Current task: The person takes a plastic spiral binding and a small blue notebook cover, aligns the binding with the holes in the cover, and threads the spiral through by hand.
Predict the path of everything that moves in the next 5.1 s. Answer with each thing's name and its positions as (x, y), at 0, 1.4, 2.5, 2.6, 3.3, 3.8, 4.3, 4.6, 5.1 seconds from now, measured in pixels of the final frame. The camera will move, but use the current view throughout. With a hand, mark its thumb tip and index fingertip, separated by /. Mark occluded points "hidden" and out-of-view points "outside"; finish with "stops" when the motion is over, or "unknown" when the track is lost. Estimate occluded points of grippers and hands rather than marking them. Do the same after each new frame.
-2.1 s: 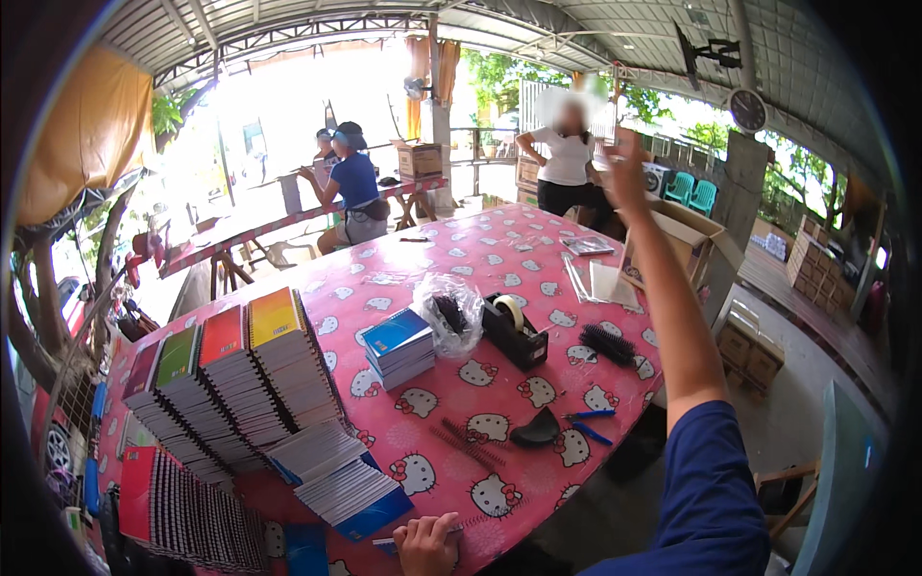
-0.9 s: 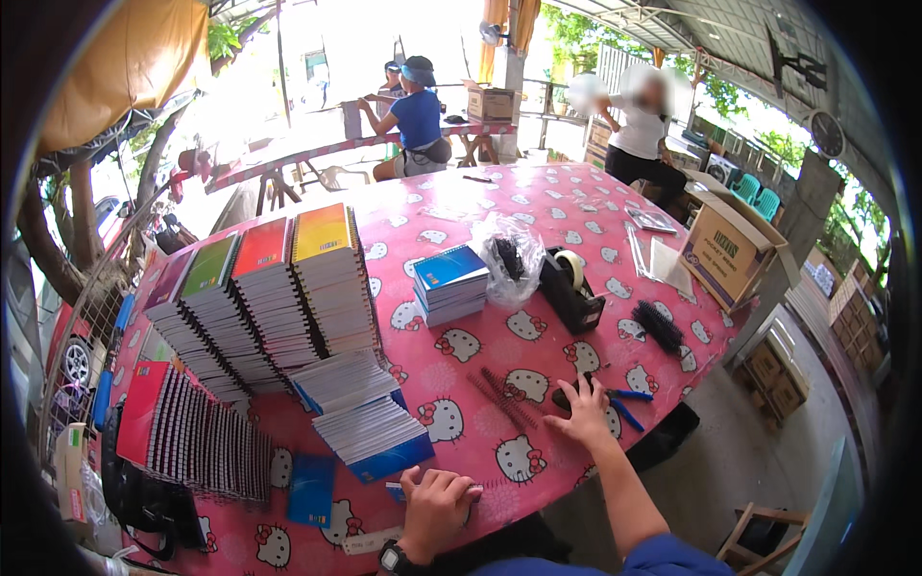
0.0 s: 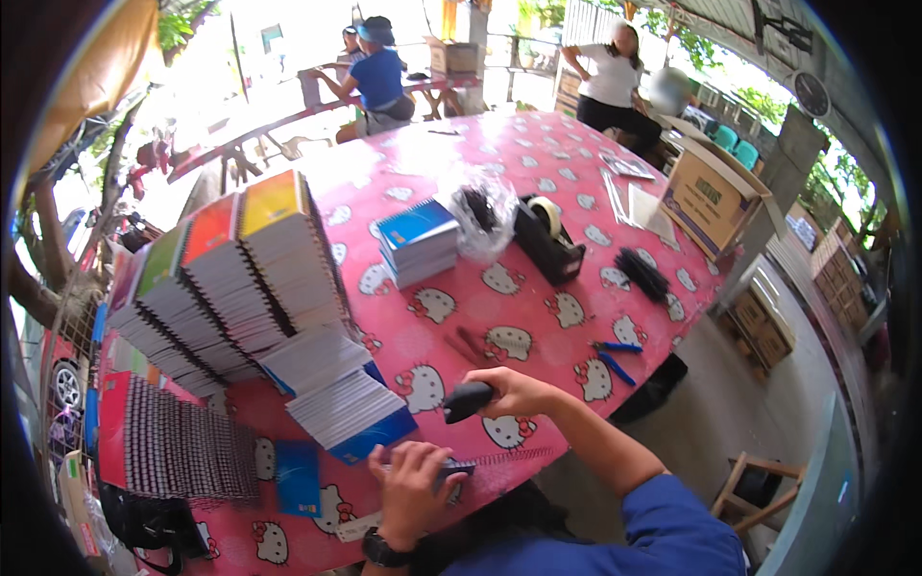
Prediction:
black rubber pad: (467, 400) (442, 451) (422, 425) (422, 425) (434, 431) (442, 427) stops
small blue notebook: (435, 468) (426, 479) (426, 482) (425, 482) (304, 477) (300, 465) (298, 477) stops
small blue notebook: hidden hidden hidden hidden hidden (362, 437) (384, 481) (396, 477) (406, 474)
black spiral binding coil: (498, 459) (478, 475) (433, 477) (432, 478) (322, 473) (319, 457) (320, 474) stops
left hand: (454, 475)/(448, 463) (438, 485)/(405, 474) (434, 481)/(420, 476) (433, 482)/(419, 477) (315, 469)/(291, 439) (332, 482)/(283, 449) (381, 493)/(365, 479) (385, 493)/(370, 469) (422, 476)/(418, 466)
right hand: (486, 415)/(456, 399) (462, 450)/(442, 448) (418, 493)/(424, 468) (418, 493)/(426, 468) (439, 442)/(427, 412) (383, 421)/(368, 406) (415, 467)/(409, 460) (412, 462)/(406, 456) (474, 338)/(477, 329)

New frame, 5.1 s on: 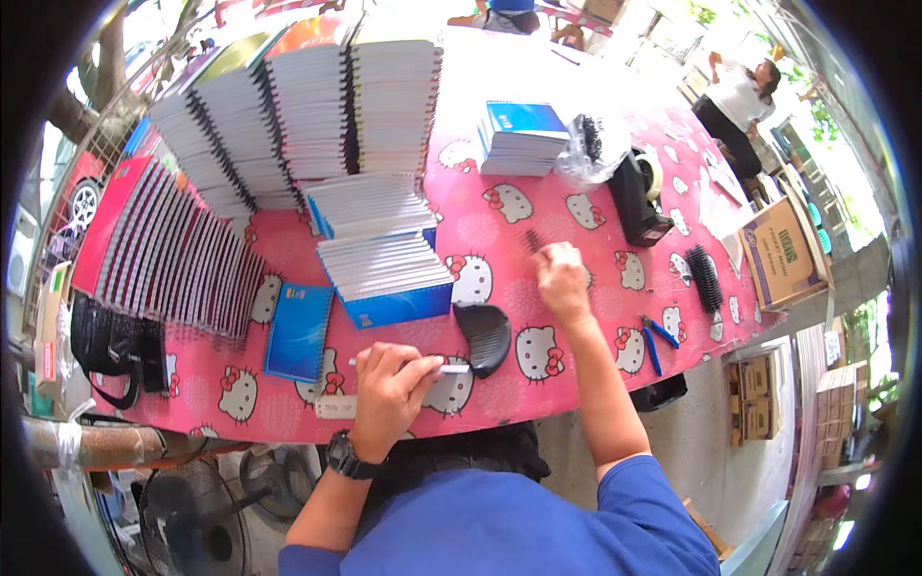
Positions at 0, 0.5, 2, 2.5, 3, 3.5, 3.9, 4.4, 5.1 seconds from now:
black rubber pad: (484, 336) (484, 336) (468, 346) (478, 387) (478, 358) (468, 361) (449, 374) (453, 361) (443, 359)
small blue notebook: (418, 367) (423, 365) (406, 367) (410, 376) (417, 377) (407, 368) (427, 383) (430, 386) (422, 375)
black spiral binding coil: (540, 255) (493, 360) (506, 396) (482, 403) (474, 402) (472, 397) (447, 389) (463, 389) (453, 392)
left hand: (433, 376)/(436, 363) (435, 369)/(435, 357) (453, 393)/(448, 378) (436, 394)/(428, 383) (438, 394)/(435, 350) (424, 381)/(392, 325) (403, 364)/(391, 335) (406, 374)/(401, 356) (404, 367)/(403, 348)
right hand: (533, 257)/(539, 249) (484, 368)/(476, 350) (482, 377)/(445, 333) (489, 404)/(462, 382) (471, 383)/(458, 359) (466, 382)/(445, 359) (460, 385)/(433, 365) (449, 377)/(437, 351) (433, 378)/(426, 349)

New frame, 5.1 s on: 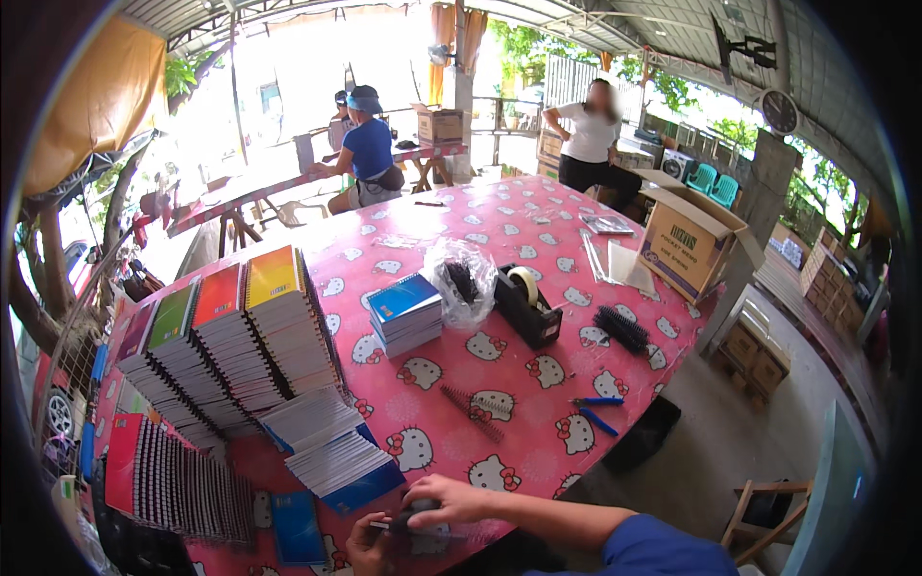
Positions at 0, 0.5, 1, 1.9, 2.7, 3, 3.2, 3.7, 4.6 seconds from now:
black rubber pad: (415, 513) (447, 466) (447, 466) (447, 466) (447, 466) (447, 466) (447, 466) (447, 466) (445, 451)
small blue notebook: (408, 530) (410, 524) (415, 537) (402, 530) (396, 535) (400, 532) (401, 544) (380, 556) (291, 529)
black spiral binding coil: (429, 534) (418, 520) (420, 522) (402, 513) (398, 520) (406, 522) (398, 526) (386, 543) (291, 498)
left hand: (391, 529)/(384, 514) (407, 532)/(397, 519) (378, 530)/(373, 514) (382, 520)/(373, 508) (378, 526)/(372, 516) (385, 529)/(376, 520) (384, 535)/(374, 528) (393, 540)/(382, 533) (332, 554)/(299, 531)
right hand: (415, 529)/(402, 510) (413, 526)/(404, 503) (440, 410)/(434, 342) (396, 538)/(380, 501) (393, 523)/(382, 507) (390, 530)/(387, 512) (386, 536)/(384, 517) (392, 544)/(390, 531) (428, 460)/(417, 440)

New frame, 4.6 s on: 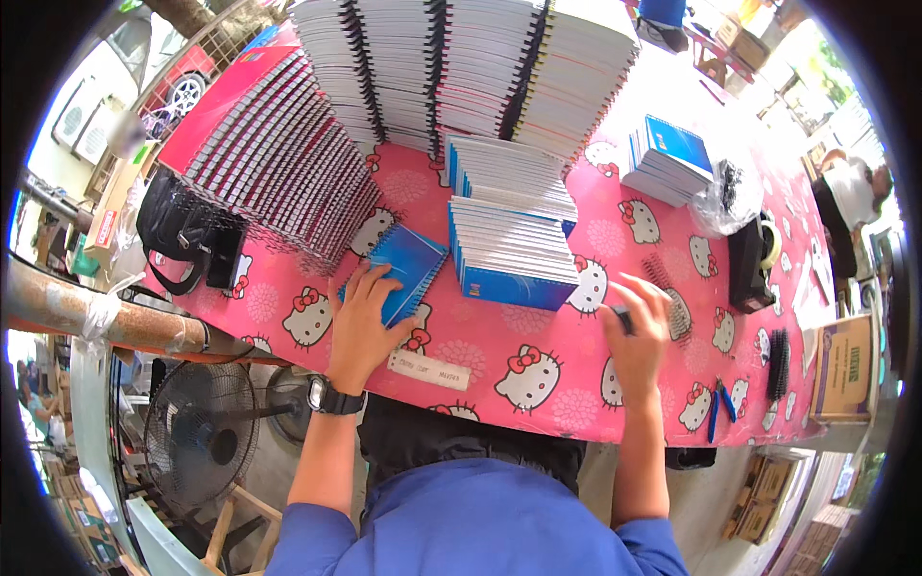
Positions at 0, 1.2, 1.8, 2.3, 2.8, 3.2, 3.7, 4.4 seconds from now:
black rubber pad: (624, 321) (642, 335) (642, 335) (642, 335) (642, 335) (622, 339) (588, 396) (564, 370)
black spiral binding coil: (421, 239) (425, 288) stops
black spiral binding coil: hidden (661, 281) (657, 301) (602, 367) (574, 380) (594, 406) (590, 418) (565, 409)
left hand: (414, 323)/(401, 278) (524, 360)/(541, 345) (537, 356)/(544, 343) (539, 357)/(545, 347) (556, 379)/(563, 360) (559, 384)/(559, 370) (531, 379)/(534, 365) (526, 370)/(505, 306)
right hand: (598, 313)/(610, 287) (668, 281)/(674, 277) (654, 323)/(651, 300) (584, 368)/(590, 354) (575, 378)/(576, 339) (612, 383)/(619, 319) (603, 403)/(581, 374) (578, 390)/(569, 362)

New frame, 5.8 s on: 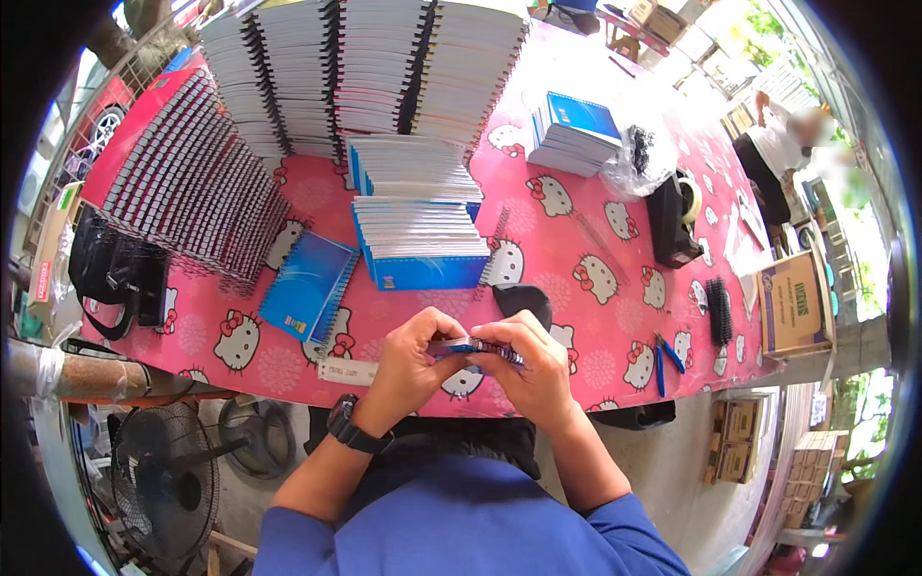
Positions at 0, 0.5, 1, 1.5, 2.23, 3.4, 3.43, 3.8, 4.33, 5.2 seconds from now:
black rubber pad: (523, 304) (523, 304) (505, 313) (514, 317) (521, 317) (523, 316) (522, 316) (504, 320) (520, 381) (515, 368)
small blue notebook: (470, 350) (454, 363) (302, 303) (310, 289) stops
small blue notebook: hidden hidden hidden (433, 269) (449, 343) (426, 346) (426, 347) (432, 349) (449, 363) (448, 359)
black spiral binding coil: (487, 348) (459, 355) (321, 310) (339, 300) stops
black spiral binding coil: hidden hidden hidden hidden (553, 288) (530, 390) (526, 392) (504, 395) (498, 396) (468, 364)
left hand: (471, 354)/(460, 336) (465, 362)/(450, 350) (305, 273)/(314, 251) (435, 263)/(441, 242) (458, 352)/(459, 337) (494, 377)/(490, 364) (495, 378)/(490, 366) (486, 384)/(487, 361) (464, 380)/(470, 363) (458, 369)/(429, 339)
right hand: (467, 365)/(479, 328) (460, 365)/(468, 346) (485, 317)/(488, 286) (524, 313)/(522, 300) (559, 300)/(548, 279) (522, 332)/(518, 296) (520, 335)/(515, 297) (513, 357)/(498, 312) (550, 402)/(512, 377) (547, 390)/(505, 361)

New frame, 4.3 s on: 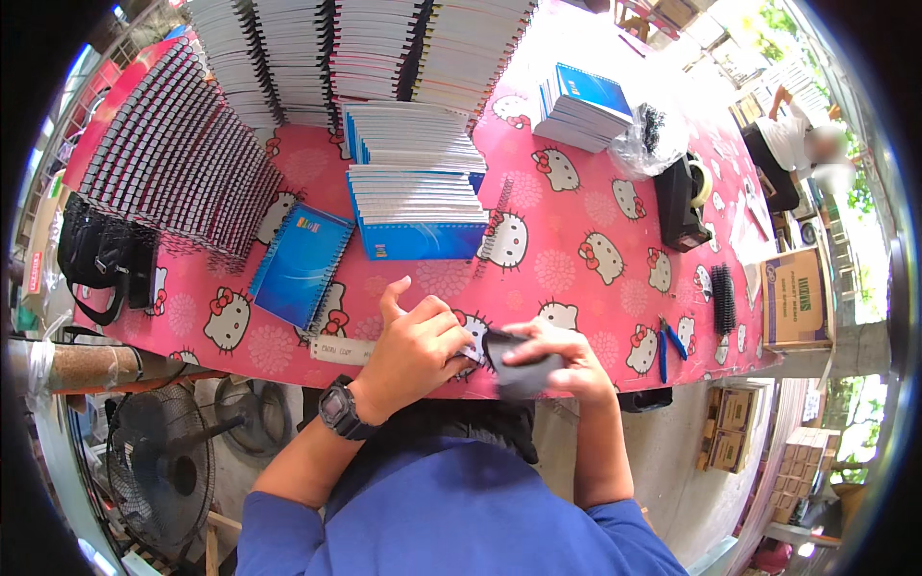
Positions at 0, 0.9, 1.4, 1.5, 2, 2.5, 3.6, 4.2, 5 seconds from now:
black rubber pad: (521, 364) (516, 351) (495, 363) (486, 318) (530, 295) (544, 299) (520, 327) (584, 314) (584, 314)
small blue notebook: (447, 343) (445, 339) (446, 344) (454, 351) (460, 351) (469, 335) (293, 265) stops
small blue notebook: (422, 240) (422, 240) (422, 240) (422, 240) (422, 240) (422, 240) (422, 240) (427, 236) (453, 298)
black spiral binding coil: (497, 377) (466, 343) (456, 346) (469, 357) (467, 348) (491, 333) (325, 277) stops
black spiral binding coil: (493, 226) (493, 226) (493, 226) (493, 226) (493, 226) (493, 226) (493, 226) (493, 226) (528, 300)
left hand: (462, 360)/(468, 343) (456, 348)/(426, 317) (453, 356)/(428, 327) (450, 357)/(427, 327) (456, 351)/(434, 325) (471, 342)/(457, 324) (253, 290)/(234, 276) (420, 233)/(436, 220) (446, 312)/(472, 286)
right hand: (553, 387)/(512, 359) (550, 374)/(506, 341) (500, 375)/(486, 335) (497, 350)/(492, 311) (525, 324)/(540, 284) (468, 343)/(484, 313) (514, 330)/(516, 282) (536, 243)/(533, 221) (526, 303)/(526, 282)

